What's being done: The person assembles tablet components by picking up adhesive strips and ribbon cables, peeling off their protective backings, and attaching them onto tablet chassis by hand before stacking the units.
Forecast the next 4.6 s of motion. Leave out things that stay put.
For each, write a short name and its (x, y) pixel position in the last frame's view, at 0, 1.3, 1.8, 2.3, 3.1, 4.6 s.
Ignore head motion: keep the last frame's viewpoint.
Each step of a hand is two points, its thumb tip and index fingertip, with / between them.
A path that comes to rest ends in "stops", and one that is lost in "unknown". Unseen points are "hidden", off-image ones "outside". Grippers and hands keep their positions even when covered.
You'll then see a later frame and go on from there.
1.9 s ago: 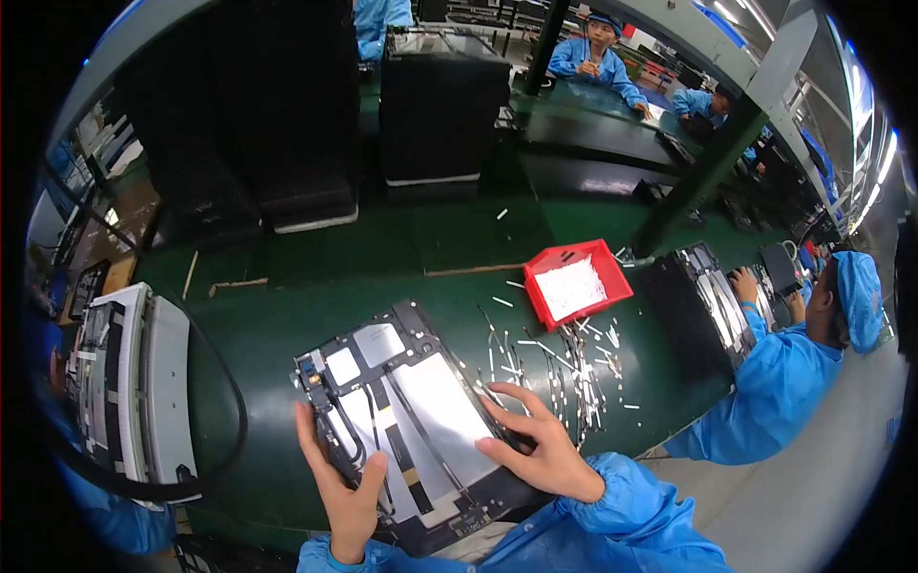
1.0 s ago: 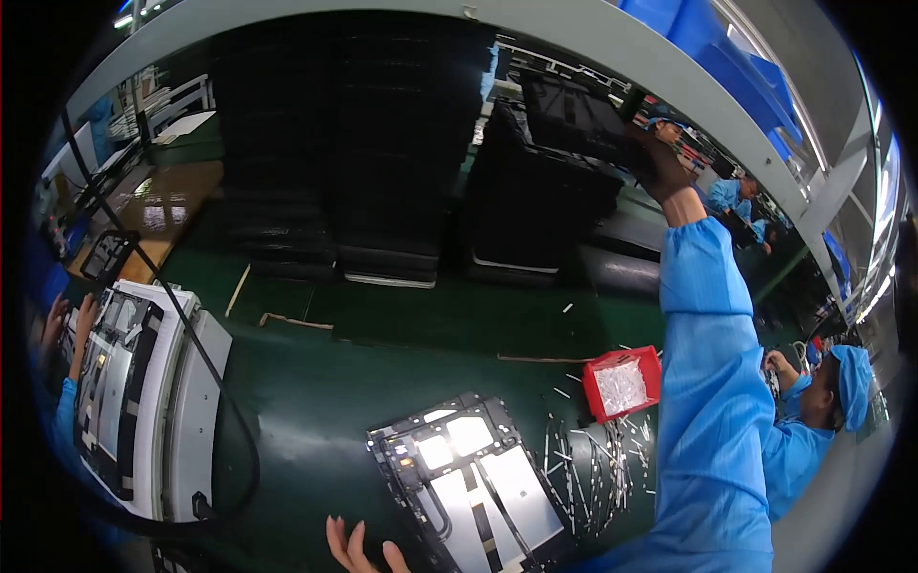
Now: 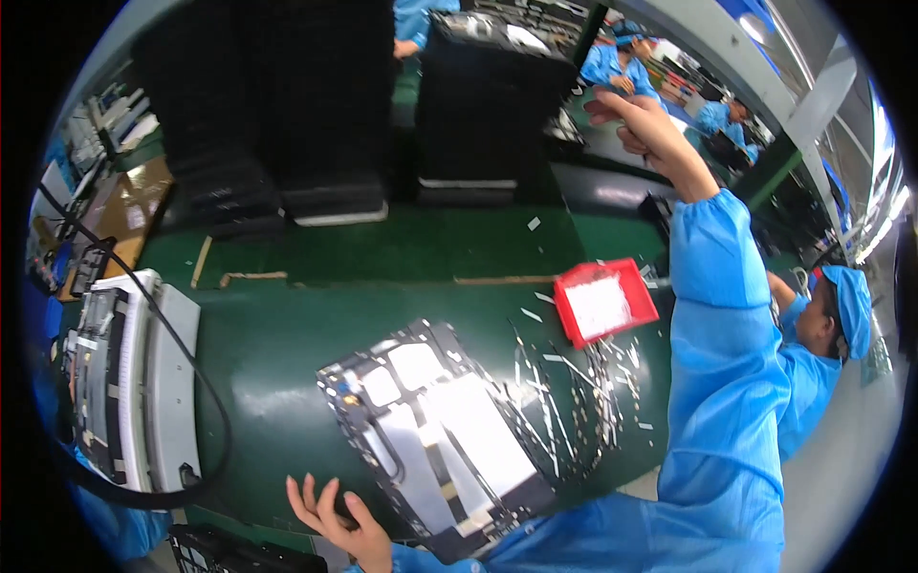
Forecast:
thin black ribbon cable: hidden hidden hidden (552, 439) (559, 563) (452, 533)
left hand: (342, 500)/(325, 480) outside/(480, 565) (589, 548)/(605, 532) (572, 549)/(571, 524) (559, 568)/(550, 547) outside/(432, 556)
right hand: (600, 93)/(593, 112) (567, 429)/(573, 427) (592, 474)/(585, 480) (587, 444)/(590, 433) (568, 567)/(561, 559) (462, 539)/(457, 523)

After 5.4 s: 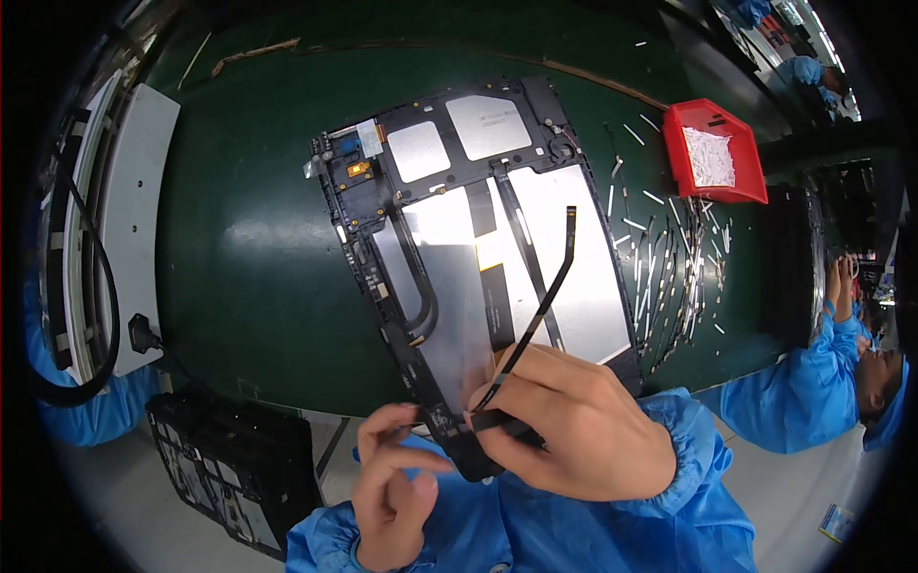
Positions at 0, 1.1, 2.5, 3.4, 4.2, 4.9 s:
thin black ribbon cable: (539, 315) (474, 303) (458, 296) (456, 466) (414, 461) (371, 454)
left hand: (432, 479)/(441, 452) (427, 429)/(411, 415) (434, 417)/(410, 407) (462, 457)/(458, 432) (486, 452)/(486, 431) (455, 406)/(435, 391)
right hand: (494, 433)/(497, 408) (484, 435)/(487, 415) (484, 433)/(472, 412) (472, 475)/(475, 471) (635, 454)/(622, 461) (650, 361)/(637, 325)

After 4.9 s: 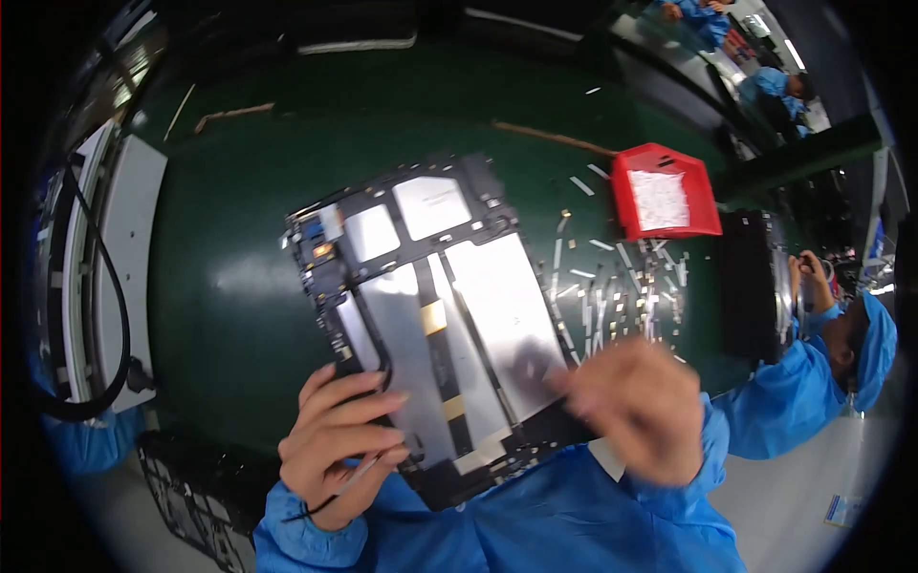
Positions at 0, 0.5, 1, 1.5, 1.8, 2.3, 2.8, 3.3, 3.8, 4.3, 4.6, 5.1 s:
black and silver tablet chassis: (430, 327) (426, 320) (425, 322) (426, 320) (428, 322) (422, 319) (419, 317) (416, 312) (420, 325) (430, 322) (442, 341) (472, 314)
thin black ribbon cable: (341, 487) (329, 455) (324, 453) (412, 397) (412, 394) (409, 377) (407, 339) (406, 356) (408, 358) (419, 358) (427, 357) (448, 329)
left hand: (412, 447)/(393, 435) (402, 429)/(386, 419) (403, 432)/(390, 423) (411, 381)/(411, 368) unknown
right hand: (583, 401)/(562, 373) (464, 481)/(438, 454) (460, 478)/(436, 458) (464, 475)/(437, 455) (466, 478)/(436, 456) (461, 473)/(434, 458) (462, 477)/(432, 460) (464, 484)/(445, 457) (435, 523)/(420, 449) (434, 528)/(430, 435) (559, 379)/(583, 303) (574, 347)/(571, 295)

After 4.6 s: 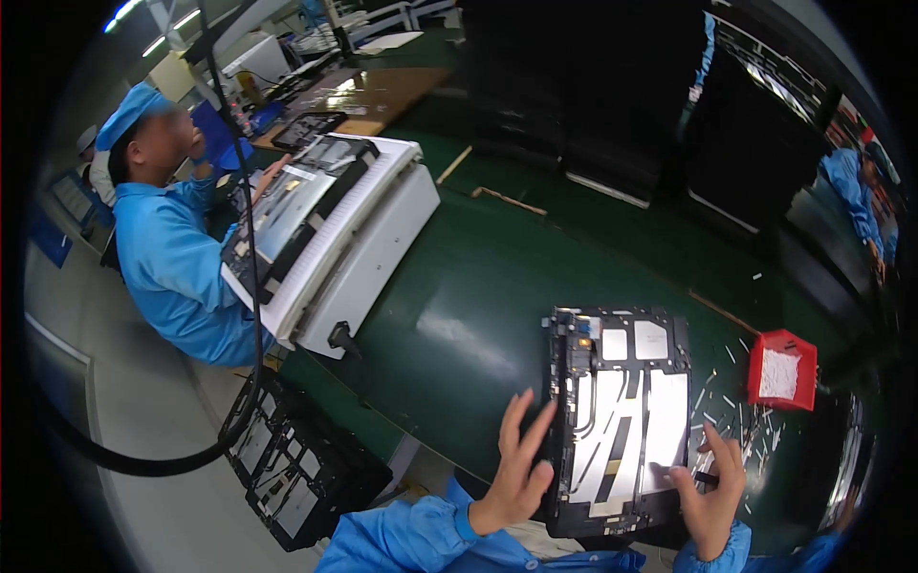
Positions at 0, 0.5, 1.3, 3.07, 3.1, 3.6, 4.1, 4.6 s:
black and silver tablet chassis: (624, 420) (636, 416) (876, 285) hidden hidden hidden hidden hidden
right hand: (672, 477)/(707, 430) (689, 460)/(700, 426) unknown

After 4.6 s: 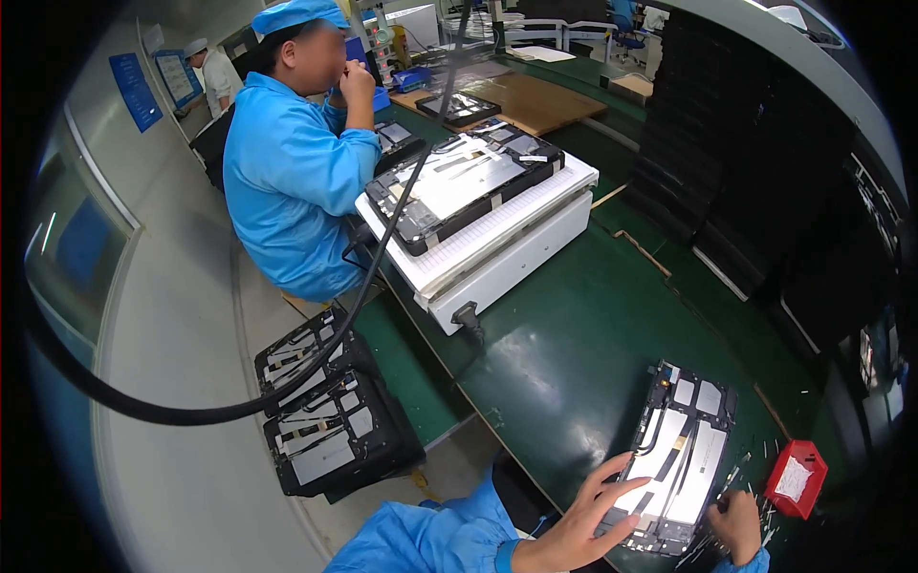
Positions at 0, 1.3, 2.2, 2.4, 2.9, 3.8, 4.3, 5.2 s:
thin black ribbon cable: hidden hidden hidden hidden (671, 495) (669, 496) (660, 469) (640, 465)
left hand: (633, 521)/(644, 482) (697, 563)/(716, 537) (656, 569)/(656, 562) (644, 566)/(643, 558) (600, 525)/(617, 500) (568, 500)/(579, 513) (587, 494)/(589, 480) (585, 497)/(588, 480)
right hand: (719, 506)/(728, 503) (726, 550)/(733, 547) (666, 566)/(673, 560) (650, 566)/(657, 562) (657, 528)/(663, 523) (642, 518)/(648, 519) (624, 507)/(636, 501) (618, 506)/(627, 502)

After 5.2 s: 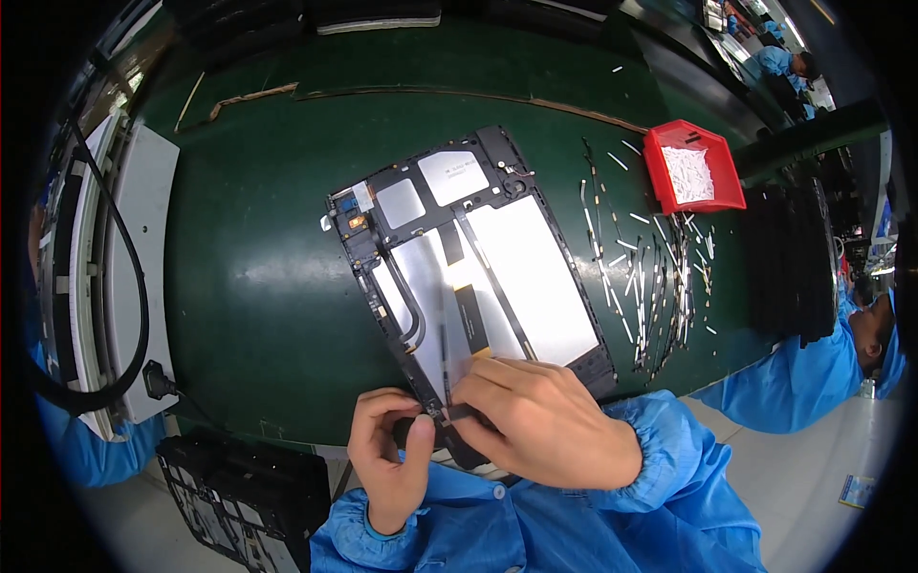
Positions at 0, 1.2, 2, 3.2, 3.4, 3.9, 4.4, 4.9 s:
thin black ribbon cable: (443, 344) (422, 368) (452, 433) (384, 463) (406, 436) (368, 416) (423, 378) (452, 373)
left hand: (430, 419)/(410, 403) (432, 417)/(419, 413) (450, 456)/(448, 430) (430, 428)/(409, 416) (441, 411)/(431, 387) (440, 381)/(434, 363) (448, 375)/(447, 357) (453, 347)/(454, 334)
right hand: (466, 417)/(473, 401) (470, 417)/(469, 401) (459, 423)/(467, 406) (742, 189)/(743, 175) (675, 289)/(659, 253) (502, 429)/(478, 406) (502, 433)/(472, 405) (494, 431)/(473, 414)

